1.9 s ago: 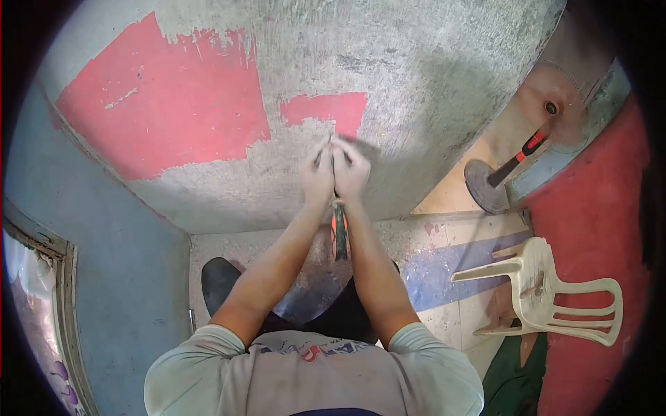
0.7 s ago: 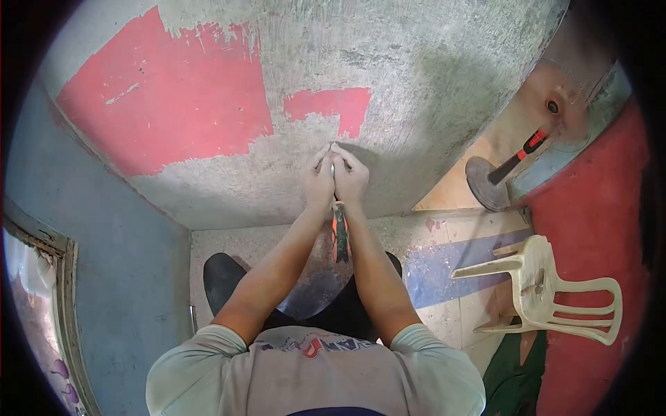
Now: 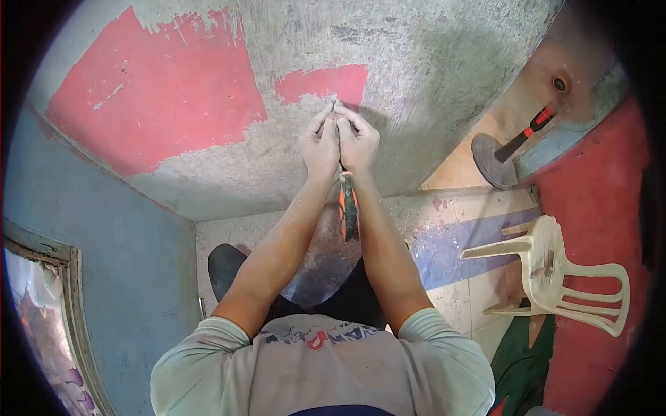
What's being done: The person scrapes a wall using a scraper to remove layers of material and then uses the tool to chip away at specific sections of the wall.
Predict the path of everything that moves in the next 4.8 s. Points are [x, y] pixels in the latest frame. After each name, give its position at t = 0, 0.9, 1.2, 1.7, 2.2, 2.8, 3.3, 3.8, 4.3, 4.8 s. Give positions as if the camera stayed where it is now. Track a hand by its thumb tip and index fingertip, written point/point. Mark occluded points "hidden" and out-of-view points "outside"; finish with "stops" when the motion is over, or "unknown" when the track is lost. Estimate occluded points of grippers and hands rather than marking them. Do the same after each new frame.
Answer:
metal scraper with orange and black handle: [346, 177] [348, 180] [346, 185] [346, 174] [349, 174] [347, 191] [349, 189] [349, 188] [349, 183] [349, 174]
left hand: [332, 119]/[331, 108] [333, 125]/[333, 113] [332, 128]/[332, 115] [332, 117]/[333, 105] [334, 116]/[334, 105] [335, 136]/[334, 125] [335, 134]/[336, 124] [335, 134]/[336, 122] [336, 125]/[336, 114] [336, 113]/[337, 101]
right hand: [342, 120]/[340, 111] [343, 125]/[341, 117] [343, 128]/[341, 121] [343, 117]/[341, 110] [345, 117]/[342, 108] [344, 137]/[342, 130] [345, 134]/[343, 126] [345, 134]/[343, 127] [346, 127]/[344, 121] [346, 114]/[342, 107]

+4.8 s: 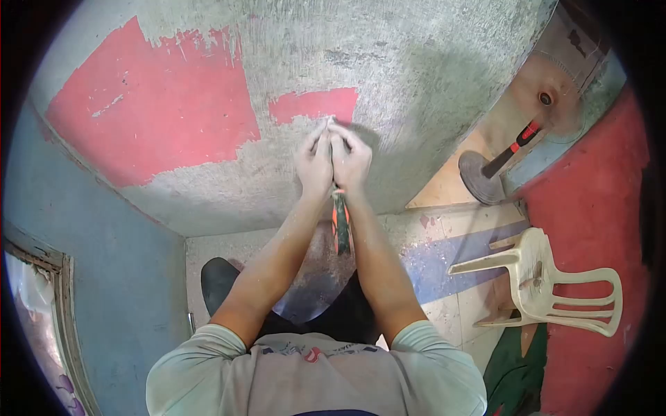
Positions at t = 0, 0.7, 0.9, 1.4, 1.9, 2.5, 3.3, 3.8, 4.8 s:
metal scraper with orange and black handle: [338, 193] [323, 283] [321, 295] [310, 276] [343, 207] [335, 210] [337, 202] [340, 204] [339, 207]
left hand: [327, 135]/[328, 123] [302, 256]/[305, 252] [303, 265]/[313, 269] [310, 245]/[316, 239] [336, 159]/[335, 152] [324, 166]/[321, 159] [328, 155]/[329, 147] [327, 157]/[323, 149] [327, 160]/[324, 151]
right hand: [336, 136]/[333, 128] [316, 261]/[322, 267] [315, 260]/[315, 267] [320, 231]/[315, 237] [352, 152]/[344, 157] [336, 159]/[333, 168] [338, 147]/[335, 157] [338, 148]/[335, 159] [334, 152]/[333, 161]

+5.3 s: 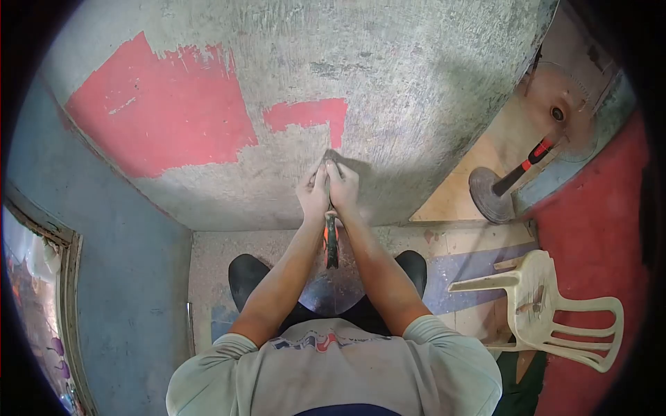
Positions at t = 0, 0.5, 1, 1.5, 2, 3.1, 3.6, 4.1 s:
metal scraper with orange and black handle: [331, 213] [332, 209] [332, 202] [332, 200] [332, 194] [333, 214] stops
left hand: [322, 166]/[321, 159] [323, 159]/[321, 149] [324, 152]/[324, 144] [323, 149]/[320, 138] [323, 143]/[322, 133] [324, 167]/[323, 160] [327, 169]/[325, 159] [326, 160]/[325, 151]
right hand: [331, 160]/[330, 170] [332, 155]/[329, 165] [332, 145]/[330, 157] [331, 143]/[331, 155] [332, 134]/[329, 145] [332, 163]/[330, 170] [335, 162]/[333, 171] [335, 154]/[333, 162]

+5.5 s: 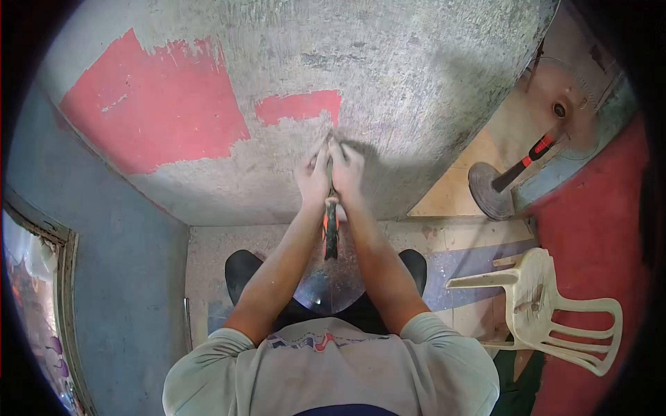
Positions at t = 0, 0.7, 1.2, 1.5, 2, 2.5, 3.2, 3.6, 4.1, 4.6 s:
metal scraper with orange and black handle: [331, 200] [334, 204] [337, 208] [347, 187] [349, 203] [358, 205] [372, 202] [388, 179] [386, 178] [375, 194]
left hand: [325, 152]/[324, 142] [326, 157]/[325, 148] [330, 157]/[329, 148] [340, 132]/[339, 123] [343, 153]/[342, 144] [353, 154]/[352, 146] [363, 153]/[363, 145] [383, 125]/[380, 116] [381, 122]/[378, 111] [371, 140]/[371, 131]
right hand: [334, 142]/[333, 154] [335, 148]/[333, 157] [338, 151]/[335, 160] [350, 124]/[347, 137] [352, 147]/[348, 155] [361, 148]/[357, 158] [372, 149]/[369, 161] [392, 115]/[385, 128] [391, 114]/[385, 130] [379, 137]/[373, 145]

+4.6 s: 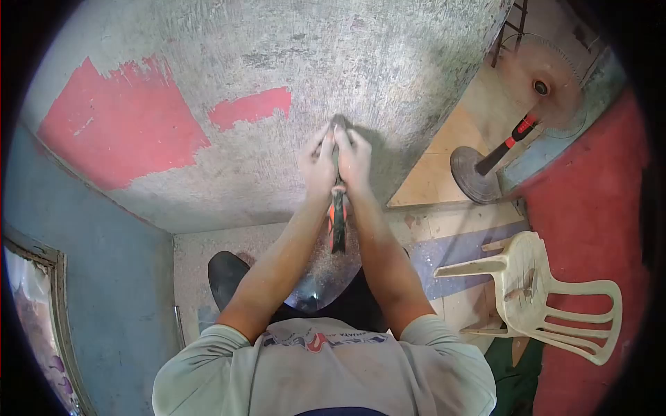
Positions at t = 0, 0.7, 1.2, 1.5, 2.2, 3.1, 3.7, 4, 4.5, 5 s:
metal scraper with orange and black handle: [338, 189] [361, 151] [366, 147] [354, 182] [367, 169] [359, 119] [345, 144] [351, 120] [351, 119] [347, 145]
left hand: [329, 134]/[329, 124] [350, 86]/[347, 71] [348, 81]/[345, 67] [340, 126]/[340, 112] [350, 113]/[348, 99] [344, 48]/[343, 33] [334, 72]/[330, 53] [339, 53]/[333, 35] [340, 47]/[339, 29] [341, 76]/[341, 58]
right hand: [337, 129]/[333, 138] [363, 81]/[368, 73] [359, 73]/[362, 62] [352, 119]/[355, 108] [361, 105]/[365, 93] [357, 40]/[360, 28] [348, 65]/[351, 55] [354, 43]/[358, 31] [356, 43]/[359, 33] [357, 72]/[361, 61]

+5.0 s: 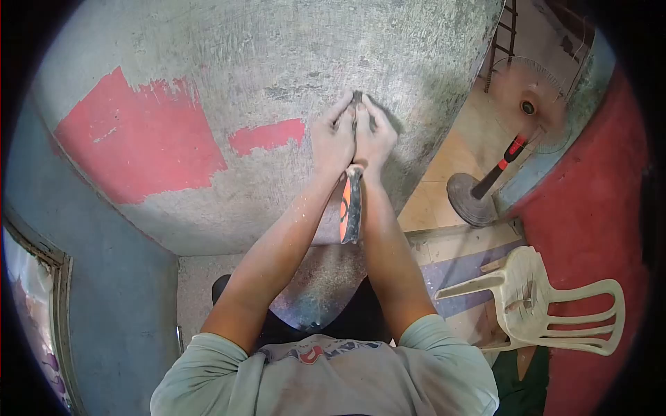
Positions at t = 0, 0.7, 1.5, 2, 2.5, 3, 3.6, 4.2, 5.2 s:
metal scraper with orange and black handle: [354, 171] [349, 177] [334, 181] [326, 212] [321, 215] [323, 192] [318, 211] [319, 207] [340, 185]
left hand: [349, 111]/[349, 94] [346, 116]/[346, 100] [330, 114]/[329, 99] [321, 161]/[320, 147] [316, 160]/[315, 148] [315, 136]/[312, 122] [311, 158]/[307, 146] [313, 154]/[310, 142] [334, 128]/[329, 115]
right hand: [362, 107]/[365, 97] [358, 115]/[360, 105] [341, 117]/[342, 107] [330, 155]/[332, 144] [325, 161]/[325, 149] [324, 131]/[324, 119] [320, 153]/[317, 144] [322, 150]/[320, 140] [344, 124]/[342, 111]

